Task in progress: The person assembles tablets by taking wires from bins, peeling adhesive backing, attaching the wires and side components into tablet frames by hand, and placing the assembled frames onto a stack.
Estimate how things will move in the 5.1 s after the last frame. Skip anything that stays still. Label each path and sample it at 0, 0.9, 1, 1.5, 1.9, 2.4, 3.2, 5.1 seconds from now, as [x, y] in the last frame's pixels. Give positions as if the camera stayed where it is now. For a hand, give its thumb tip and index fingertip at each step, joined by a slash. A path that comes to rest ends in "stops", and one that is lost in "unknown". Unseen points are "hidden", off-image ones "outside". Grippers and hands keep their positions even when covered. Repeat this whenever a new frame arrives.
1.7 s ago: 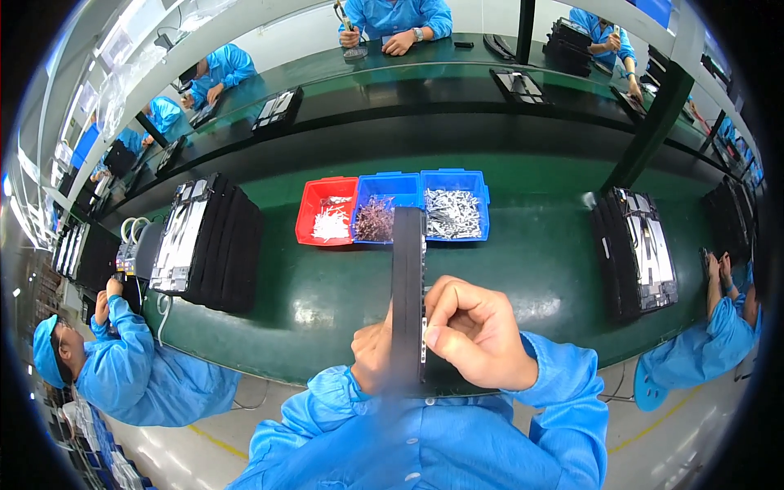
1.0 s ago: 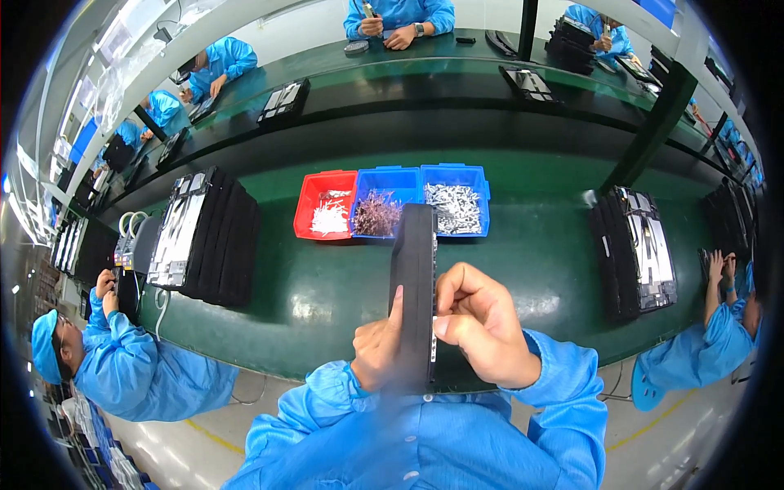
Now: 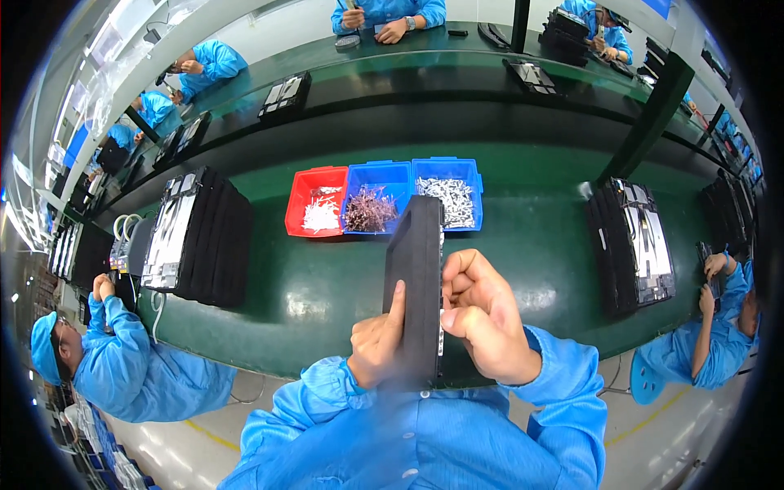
black tablet frame with silver panel: [418, 289] [472, 281] [558, 260] [654, 235] [653, 235] [649, 227] [632, 221] [632, 221]
left hand: [414, 319]/[400, 284] [421, 312]/[434, 285] [450, 313]/[459, 276] [439, 304]/[440, 294] [437, 301]/[440, 294] [435, 302]/[439, 296] [446, 300]/[448, 298] [350, 235]/[347, 228]
right hand: [440, 318]/[439, 273] [529, 310]/[528, 276] [612, 286]/[618, 260] [684, 249]/[675, 245] [680, 248]/[673, 245] [640, 254]/[675, 226] [641, 238]/[661, 215] [530, 199]/[529, 204]

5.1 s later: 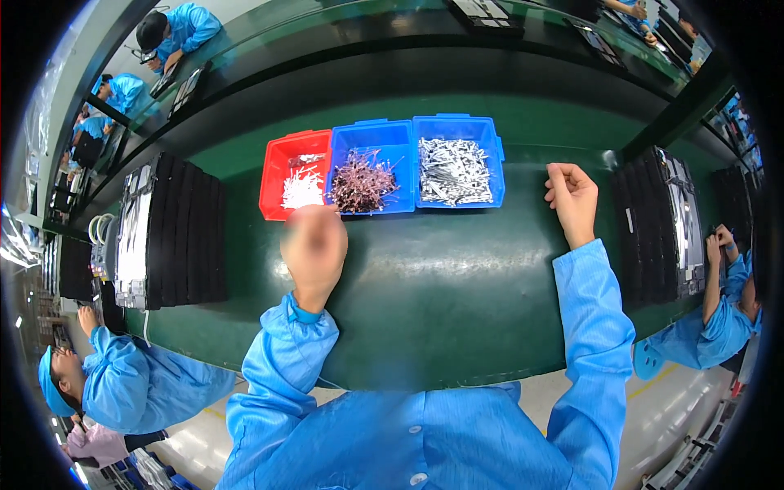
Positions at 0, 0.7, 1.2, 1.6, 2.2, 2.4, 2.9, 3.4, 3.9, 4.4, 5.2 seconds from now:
thin wire with pink backing: hidden [327, 212] [428, 265] [427, 271] [428, 272] [430, 271] [425, 274] [429, 270] [428, 275] [429, 267] [423, 255]
left hand: [336, 215]/[332, 208] [325, 215]/[316, 210] [406, 264]/[414, 256] [416, 278]/[423, 265] [416, 281]/[423, 268] [420, 280]/[423, 262] [418, 279]/[420, 271] [419, 277]/[423, 266] [419, 279]/[426, 270] [410, 269]/[413, 262] [411, 259]/[411, 254]
right hand: [550, 165]/[548, 170] [550, 165]/[548, 170] [435, 274]/[435, 255] [433, 276]/[435, 271] [432, 277]/[436, 272] [436, 275]/[440, 271] [432, 281]/[436, 276] [436, 277]/[439, 272] [432, 282]/[435, 278] [445, 272]/[450, 270] [543, 180]/[546, 175]

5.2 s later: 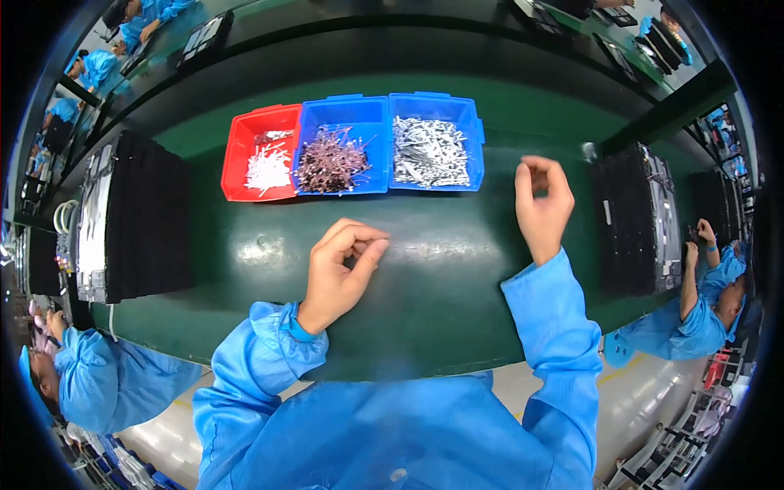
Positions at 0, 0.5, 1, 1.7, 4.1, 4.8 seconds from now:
right hand: [522, 168]/[526, 164] [540, 139]/[543, 140] [546, 145]/[542, 136] [542, 146]/[538, 134] unknown

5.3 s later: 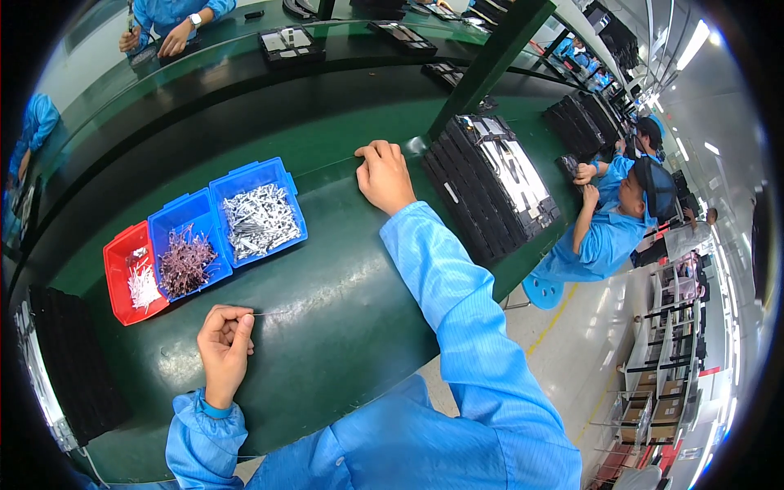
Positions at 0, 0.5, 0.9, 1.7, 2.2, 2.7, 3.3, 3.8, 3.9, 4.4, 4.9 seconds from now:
black tablet frame with silver panel: [453, 81] [453, 81] [453, 81] [453, 81] [453, 81] [453, 81] [453, 81] [453, 81] [453, 81] [372, 82] [367, 100]
thin wire with pink backing: [266, 315] [265, 314] [266, 314] [266, 313] [259, 307] [264, 309] [267, 310] [280, 313] [286, 312] [282, 315] [276, 310]
left hand: [249, 316]/[249, 316] [248, 317]/[248, 317] [249, 316]/[249, 316] [250, 317]/[250, 316] [244, 315]/[245, 310] [253, 316]/[253, 313] [256, 316]/[256, 314] [262, 318]/[262, 316] stops

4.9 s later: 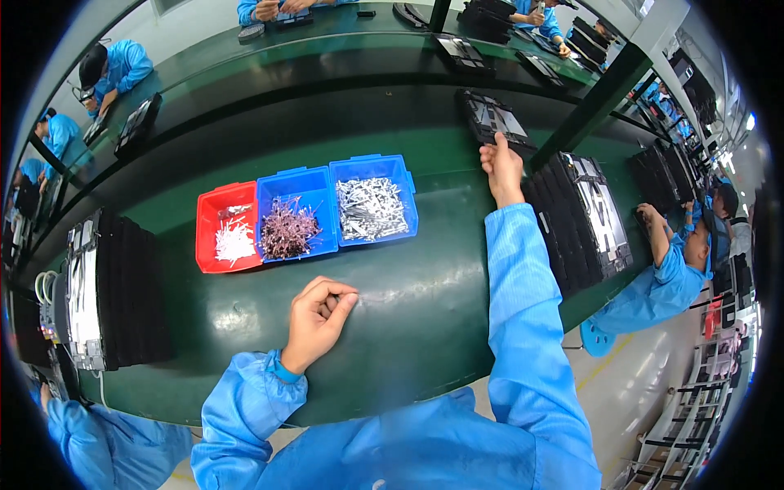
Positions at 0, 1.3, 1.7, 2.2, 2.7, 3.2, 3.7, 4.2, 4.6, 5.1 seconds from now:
black tablet frame with silver panel: [496, 122] [450, 308] [418, 332] [390, 344] stops
thin wire with pink backing: [366, 294] [421, 330] [406, 356] [376, 376] [357, 351] [351, 321] [345, 320] stops
left hand: [353, 297]/[353, 295] [414, 338]/[414, 329] [397, 360]/[397, 353] [366, 379]/[365, 372] [347, 355]/[348, 347] [331, 339]/[323, 313] [332, 322]/[331, 321] stops
right hand: [498, 134]/[486, 147] [479, 282]/[497, 263] [439, 319]/[470, 293] [424, 321]/[441, 285] [369, 359]/[366, 348] [363, 327]/[363, 322] [358, 324]/[356, 319] [358, 328]/[357, 322] stops

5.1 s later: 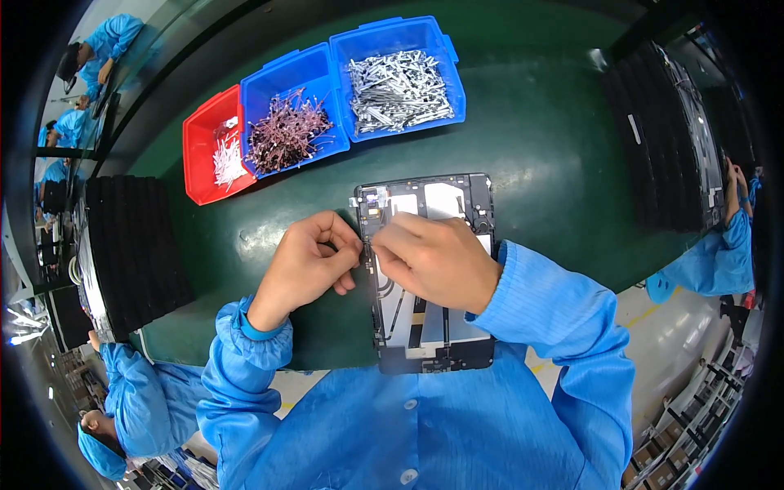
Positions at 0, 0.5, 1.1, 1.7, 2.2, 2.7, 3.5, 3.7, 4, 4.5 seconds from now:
small side strip component: hidden hidden hidden [398, 104] [373, 216] [359, 213] [342, 237] [360, 236] [372, 226] [444, 231]
white adhesive backing strip: hidden hidden hidden hidden hidden hidden [336, 235] [329, 196] [210, 160] hidden
left hand: [357, 250]/[354, 248] [361, 249]/[357, 247] [374, 243]/[363, 240] [375, 237]/[361, 239] [357, 221]/[359, 217] [350, 224]/[352, 215] [327, 222]/[332, 227] [298, 195]/[308, 198] [207, 178]/[209, 168] [350, 302]/[340, 253]
right hand: [389, 253]/[389, 248] [395, 252]/[393, 246] [402, 181]/[406, 177] [409, 106]/[412, 104] [388, 216]/[387, 207] [364, 222]/[364, 216] [360, 244]/[355, 235] [376, 241]/[367, 238] [382, 234]/[382, 227] [449, 236]/[455, 234]

